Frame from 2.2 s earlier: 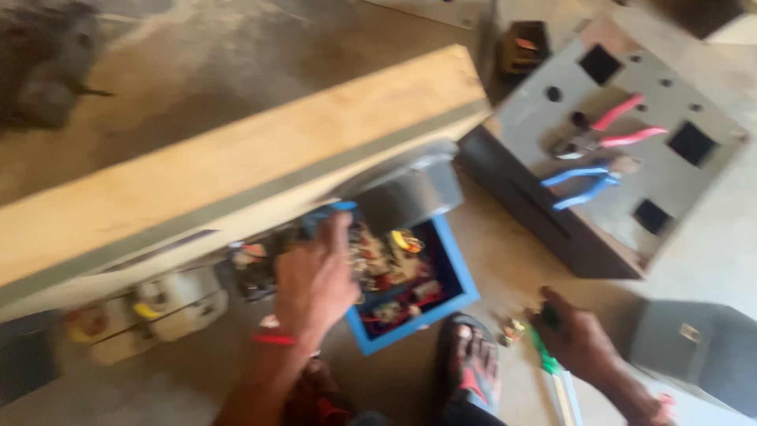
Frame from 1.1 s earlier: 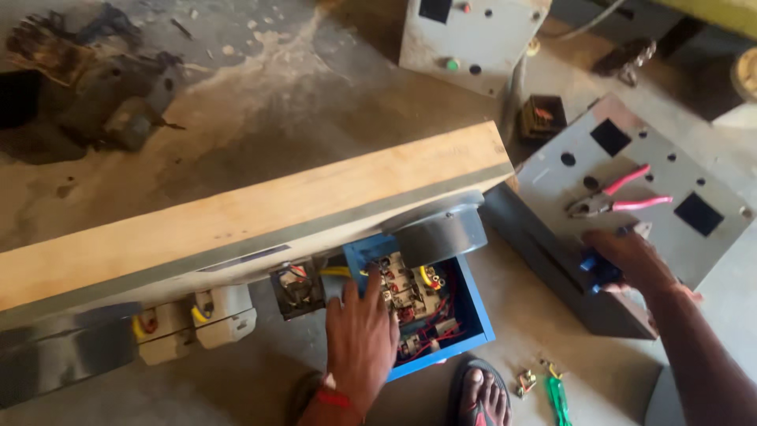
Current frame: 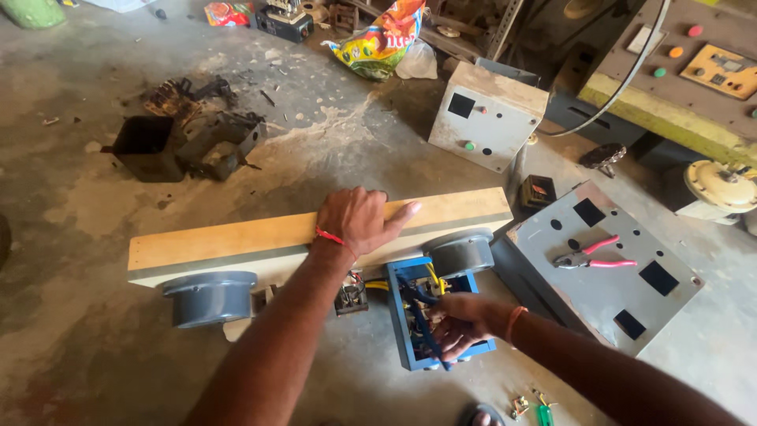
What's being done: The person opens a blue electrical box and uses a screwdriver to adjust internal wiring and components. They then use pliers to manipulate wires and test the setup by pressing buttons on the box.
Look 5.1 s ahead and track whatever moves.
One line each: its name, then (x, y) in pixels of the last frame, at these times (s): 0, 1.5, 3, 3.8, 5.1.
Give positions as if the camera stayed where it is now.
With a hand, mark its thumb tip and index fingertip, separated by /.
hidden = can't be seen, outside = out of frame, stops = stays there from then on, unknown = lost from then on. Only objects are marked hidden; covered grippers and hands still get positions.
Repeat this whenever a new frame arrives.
wooden control panel with blue switch box and meters: (325, 258) (324, 266) (320, 272) (313, 266) (318, 263)
blue-handled pliers: (423, 317) (417, 304) (415, 299) (414, 303) (409, 309)
left hand: (415, 208)/(372, 220) (420, 215)/(379, 227) (443, 298)/(449, 306) (439, 302)/(447, 312) (379, 194)/(368, 213)
right hand: (427, 313)/(427, 335) (414, 342)/(424, 338) (423, 349)/(435, 348) (414, 329)/(418, 346) (409, 321)/(417, 324)

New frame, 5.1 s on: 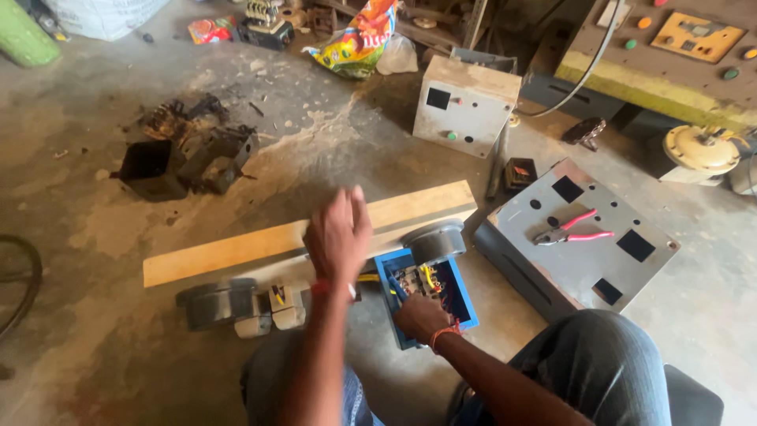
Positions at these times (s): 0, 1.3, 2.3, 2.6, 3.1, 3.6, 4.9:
wooden control panel with blue switch box and meters: (310, 263) (311, 262) (307, 259) (305, 259) (311, 249) (310, 239) (320, 196)
blue-handled pliers: (401, 296) (438, 327) (607, 268) (604, 231) (506, 301) stops
left hand: (358, 196)/(352, 213) (371, 186)/(348, 210) (382, 195)/(352, 204) (388, 202)/(350, 206) (372, 179)/(335, 190) (366, 159)/(337, 170) (423, 266)/(410, 224)
right hand: (403, 306)/(411, 308) (454, 350)/(457, 359) (624, 273)/(586, 256) (627, 268)/(613, 284) (505, 322)/(509, 303) (474, 292)/(464, 306) (465, 216)/(450, 248)

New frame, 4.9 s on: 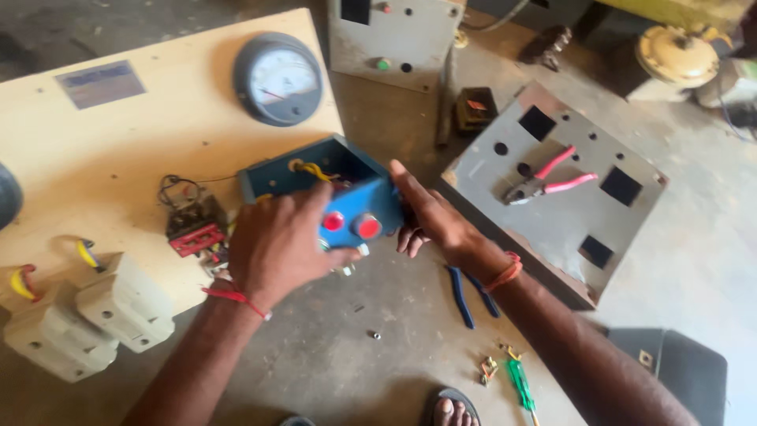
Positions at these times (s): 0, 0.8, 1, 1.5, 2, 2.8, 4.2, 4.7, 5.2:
wooden control panel with blue switch box and meters: (160, 172) (196, 192) (216, 205) (228, 213) (213, 241) (250, 264) (232, 264) stops
green-handled screwdriver with yellow shaft: (526, 400) (562, 329) (566, 264) (411, 335) (410, 236) (430, 304) (432, 294) (437, 295) (432, 306)
left hand: (353, 257)/(326, 196) (331, 153)/(279, 120) (342, 171)/(303, 129) (350, 202)/(320, 134) (311, 141)/(256, 111) (338, 205)/(301, 129) (358, 203)/(331, 125) stops
right hand: (406, 174)/(391, 220) (563, 293)/(576, 302) (587, 282)/(601, 295) (432, 343)/(440, 364) (412, 264)/(426, 293) (429, 339)/(442, 357) (450, 313)/(456, 332) (463, 316)/(465, 331) (443, 325)/(445, 335)

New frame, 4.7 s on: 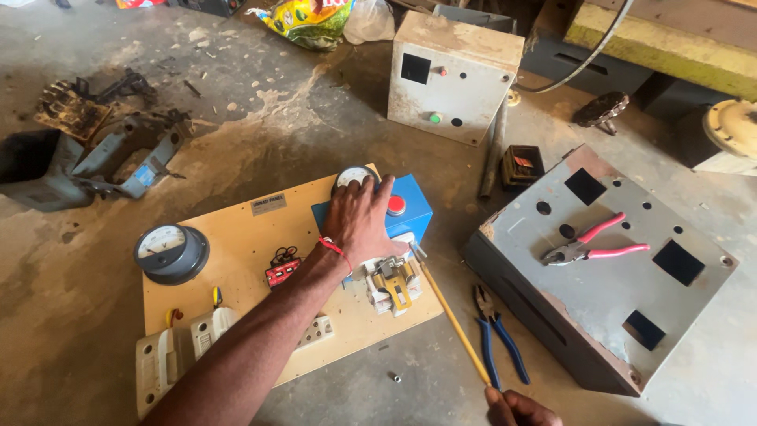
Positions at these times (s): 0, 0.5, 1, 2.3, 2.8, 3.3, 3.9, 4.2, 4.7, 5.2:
green-handled screwdriver with yellow shaft: (470, 350) (463, 361) (477, 352) (481, 347) (479, 332) (498, 333) (485, 328) (480, 338) (490, 327) (485, 335)
left hand: (400, 250)/(385, 175) (401, 249)/(387, 173) (404, 250)/(389, 174) (399, 240)/(383, 169) stops
right hand: (496, 378)/(496, 395) (473, 384)/(475, 396) (504, 389)/(509, 403) (503, 372)/(498, 375) (503, 353)/(496, 362) (512, 367)/(518, 373) (500, 366)/(508, 376) (499, 365)/(485, 385) (511, 362)/(506, 377) (499, 371)/(515, 370)

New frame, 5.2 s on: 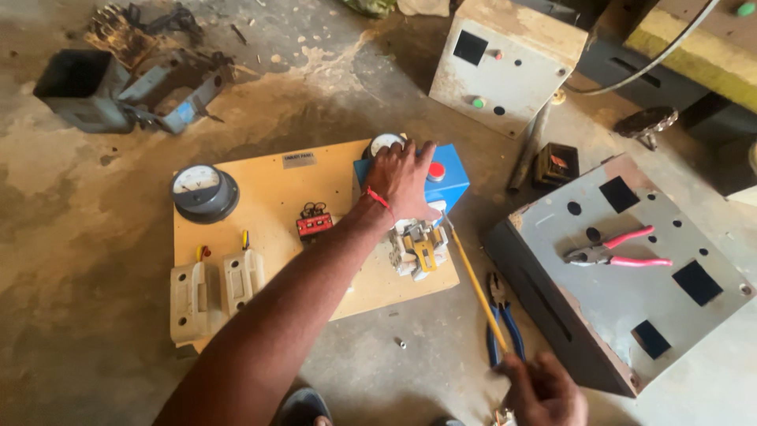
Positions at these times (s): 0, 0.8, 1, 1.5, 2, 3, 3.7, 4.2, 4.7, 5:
wooden control panel with blue switch box and meters: (311, 240) (311, 242) (311, 241) (310, 241) (311, 243) (324, 252) (313, 246) stops
green-handled screwdriver with yellow shaft: (494, 323) (497, 330) (508, 328) (491, 331) (489, 331) outside stops
green-handled screwdriver with steel shaft: hidden hidden hidden hidden hidden outside (490, 321) (470, 324) (483, 322) (471, 324)
left hand: (432, 215)/(427, 142) (431, 216)/(428, 143) (432, 216)/(428, 143) (432, 216)/(428, 144) (431, 216)/(429, 143) (417, 225)/(415, 153) (430, 221)/(427, 146) stops
right hand: (509, 357)/(523, 358) (523, 361)/(516, 366) (530, 368)/(538, 367) (510, 357)/(495, 373) (514, 366)/(505, 394) outside (494, 357)/(485, 370) (475, 352)/(471, 379) (487, 341)/(479, 364) (479, 336)/(469, 353)

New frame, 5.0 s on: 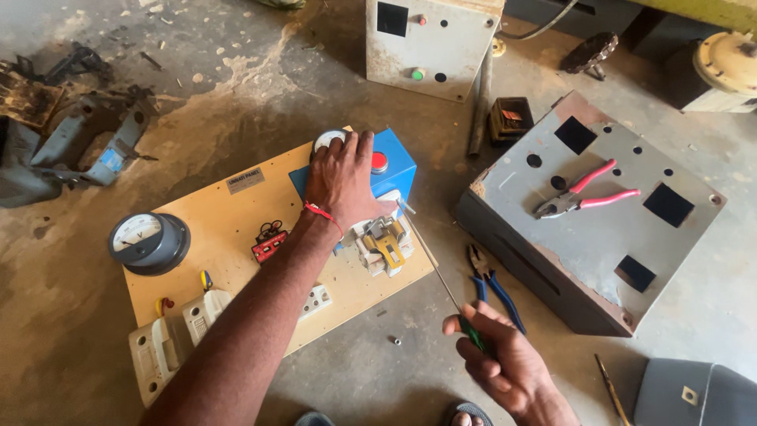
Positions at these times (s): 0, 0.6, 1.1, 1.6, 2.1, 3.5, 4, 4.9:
green-handled screwdriver with steel shaft: (453, 302) (471, 292) (467, 300) (461, 299) (472, 296) (508, 325) (490, 334) (440, 270)
left hand: (391, 207)/(366, 130) (389, 207)/(365, 130) (388, 206)/(364, 130) (390, 206)/(365, 128) (391, 206)/(364, 128) (474, 347)/(471, 350) (450, 366)/(458, 368) (348, 226)/(335, 133)
right hand: (463, 312)/(457, 331) (482, 300)/(484, 303) (475, 311)/(475, 316) (475, 308)/(483, 317) (489, 300)/(496, 307) (477, 365)/(485, 357) (467, 376)/(476, 370) (460, 296)/(450, 288)

